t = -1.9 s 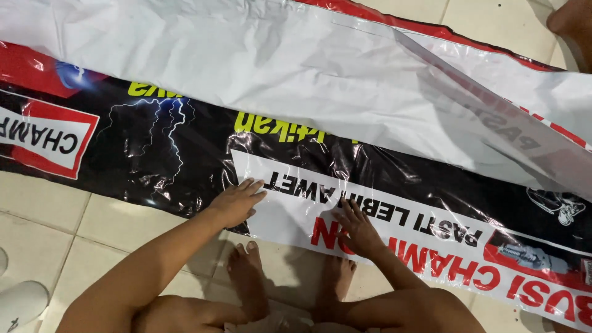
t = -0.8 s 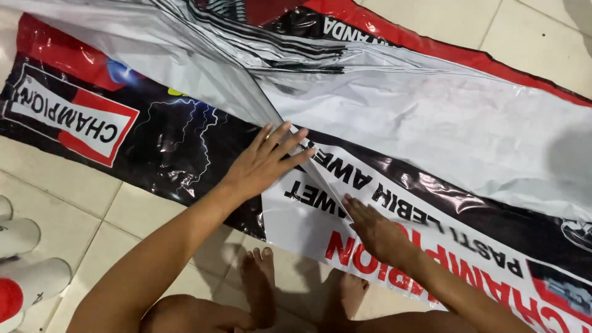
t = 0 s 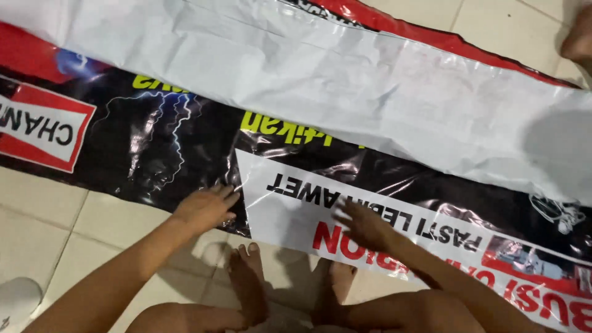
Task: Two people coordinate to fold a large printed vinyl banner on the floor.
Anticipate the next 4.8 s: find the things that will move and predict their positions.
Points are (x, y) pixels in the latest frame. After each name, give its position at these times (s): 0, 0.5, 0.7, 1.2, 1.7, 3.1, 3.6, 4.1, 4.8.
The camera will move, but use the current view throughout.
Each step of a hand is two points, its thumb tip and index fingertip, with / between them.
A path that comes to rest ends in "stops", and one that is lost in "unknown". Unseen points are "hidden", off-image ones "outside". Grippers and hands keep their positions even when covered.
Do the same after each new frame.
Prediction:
printed Champion vinyl banner: (310, 134) (313, 132) (311, 134) (307, 134) (306, 131) (297, 141) (298, 136) (302, 139) (312, 137)
left hand: (235, 214)/(237, 196) (261, 217)/(277, 192) (242, 200)/(256, 179) (239, 203)/(253, 182) (242, 207)/(255, 182) (259, 235)/(267, 219) (245, 219)/(244, 204) (248, 221)/(261, 192) (249, 215)/(262, 190)
right hand: (343, 232)/(332, 217) (337, 233)/(330, 206) (339, 230)/(330, 206) (340, 223)/(332, 208) (467, 102)/(528, 67) (350, 285)/(338, 266) (341, 246)/(328, 218) (344, 231)/(336, 215) (342, 234)/(336, 216)

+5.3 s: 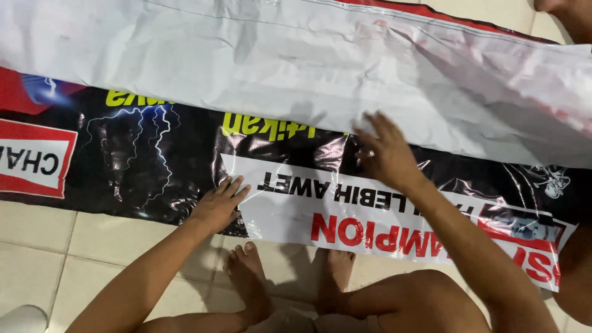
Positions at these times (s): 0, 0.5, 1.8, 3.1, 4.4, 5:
printed Champion vinyl banner: (291, 128) (283, 128) (287, 133) (290, 131) (279, 134) (289, 136)
left hand: (237, 215)/(248, 190) (246, 159)/(255, 141) (231, 217)/(236, 187) (229, 229)/(237, 185) (246, 251)/(251, 232) (232, 238)/(241, 203)
right hand: (357, 154)/(354, 127) (356, 143)/(352, 131) (341, 220)/(331, 206) (372, 124)/(398, 75) (344, 231)/(332, 212) (336, 233)/(325, 214)

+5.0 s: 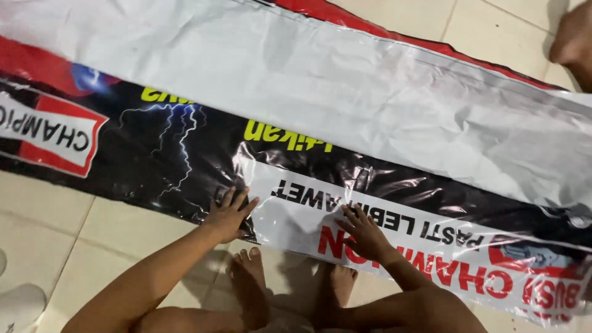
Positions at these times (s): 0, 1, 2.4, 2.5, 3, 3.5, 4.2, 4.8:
printed Champion vinyl banner: (310, 142) (312, 140) (295, 141) (294, 137) (278, 135) (272, 133) (289, 137) (305, 145)
left hand: (244, 233)/(256, 201) (246, 228)/(258, 198) (280, 165)/(283, 174) (272, 177)/(274, 185) (283, 178)/(279, 188) (270, 182)/(266, 187) (255, 242)/(260, 233) (257, 228)/(272, 196)
right hand: (344, 242)/(335, 222) (415, 126)/(438, 95) (381, 245)/(364, 220) (383, 250)/(357, 226) (299, 144)/(296, 108) (241, 22)/(258, 24) (288, 188)/(271, 166) (330, 239)/(323, 223)

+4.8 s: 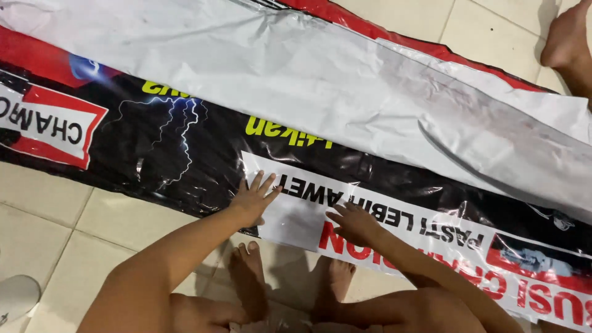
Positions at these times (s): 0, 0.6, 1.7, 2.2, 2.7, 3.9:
printed Champion vinyl banner: (310, 139) (313, 140) (301, 133) (290, 142) (293, 140) (297, 136)
left hand: (262, 220)/(277, 189) (256, 210)/(266, 189) (222, 207)/(242, 187) (241, 231)/(235, 230) (262, 188)/(261, 185) (253, 257)/(265, 239)
right hand: (334, 231)/(327, 216) (332, 220)/(325, 204) (337, 255)/(319, 228) (328, 213)/(318, 199) (365, 147)/(374, 141) (310, 194)/(299, 177)

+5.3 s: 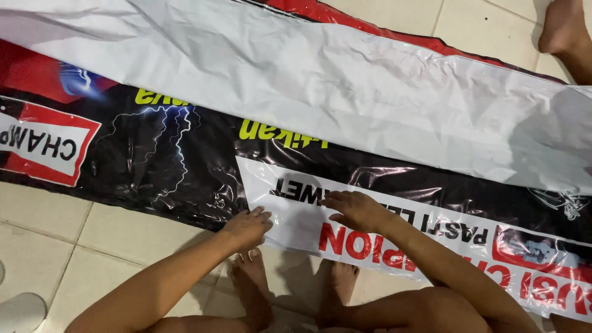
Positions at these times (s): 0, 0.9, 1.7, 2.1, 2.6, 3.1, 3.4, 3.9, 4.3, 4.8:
printed Champion vinyl banner: (305, 139) (296, 134) (303, 135) (308, 140) (304, 131) (299, 138) (295, 142) (295, 139) (287, 136) (290, 133)
left hand: (261, 240)/(269, 226) (278, 189)/(284, 173) (249, 159)/(251, 141) (275, 167)/(279, 155) (286, 203)/(287, 204) (240, 249)/(262, 230) (252, 232)/(262, 215) (250, 156)/(253, 149) (233, 188)/(231, 174) (216, 217)/(215, 218)
right hand: (331, 215)/(321, 203) (409, 194)/(420, 178) (439, 193)/(469, 173) (406, 198)/(411, 170) (363, 241)/(357, 232) (335, 185)/(331, 173) (326, 193)/(322, 180) (345, 227)/(341, 212) (337, 226)/(331, 218) (341, 240)/(324, 238)

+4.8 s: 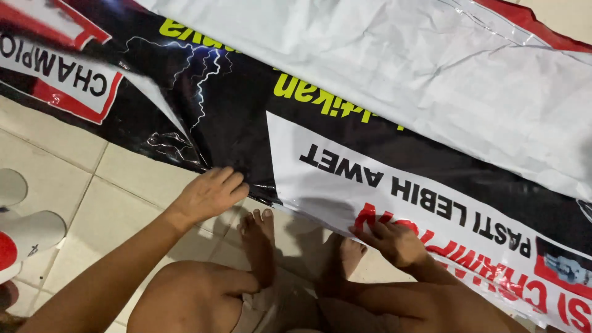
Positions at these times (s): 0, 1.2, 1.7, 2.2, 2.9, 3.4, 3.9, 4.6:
printed Champion vinyl banner: (340, 106) (356, 116) (359, 117) (359, 116) (362, 116) (372, 116) (353, 110) (358, 114)
left hand: (243, 186)/(241, 187) (263, 212)/(277, 199) (287, 220)/(305, 207) (280, 215)/(299, 209) (283, 216)/(303, 208) (338, 127)/(377, 91) (271, 222)/(293, 206) (278, 215)/(291, 198)
right hand: (374, 235)/(356, 230) (395, 189)/(391, 176) (365, 207)/(357, 194) (383, 187)/(379, 172) (419, 153)/(436, 130) (427, 200)/(418, 194) (390, 220)/(387, 213) (356, 209)/(347, 196)

